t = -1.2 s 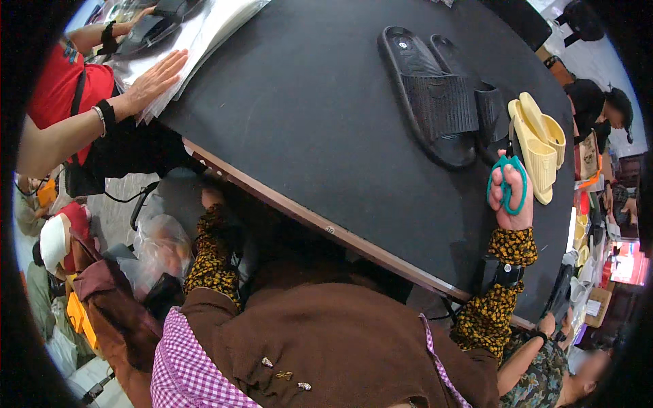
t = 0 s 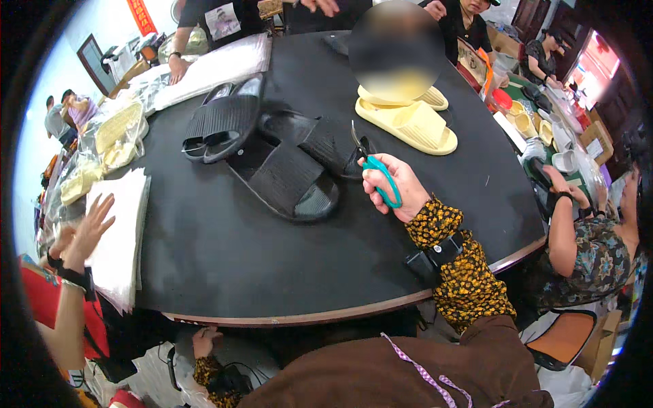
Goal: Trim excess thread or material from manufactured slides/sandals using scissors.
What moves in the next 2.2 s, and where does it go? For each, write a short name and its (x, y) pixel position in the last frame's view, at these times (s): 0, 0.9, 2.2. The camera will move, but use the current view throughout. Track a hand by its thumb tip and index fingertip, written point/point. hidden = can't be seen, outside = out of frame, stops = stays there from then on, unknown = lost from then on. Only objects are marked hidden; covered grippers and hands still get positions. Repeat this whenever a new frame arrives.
teal-handled scissors: (373, 169) (390, 172) (424, 145)
black slide sandal: (280, 176) (280, 176) (366, 115)
left hand: (212, 307)/(215, 303) (269, 191)/(267, 171) (367, 153)/(367, 132)
right hand: (381, 175)/(377, 168) (381, 175)/(377, 167) (415, 144)/(415, 132)

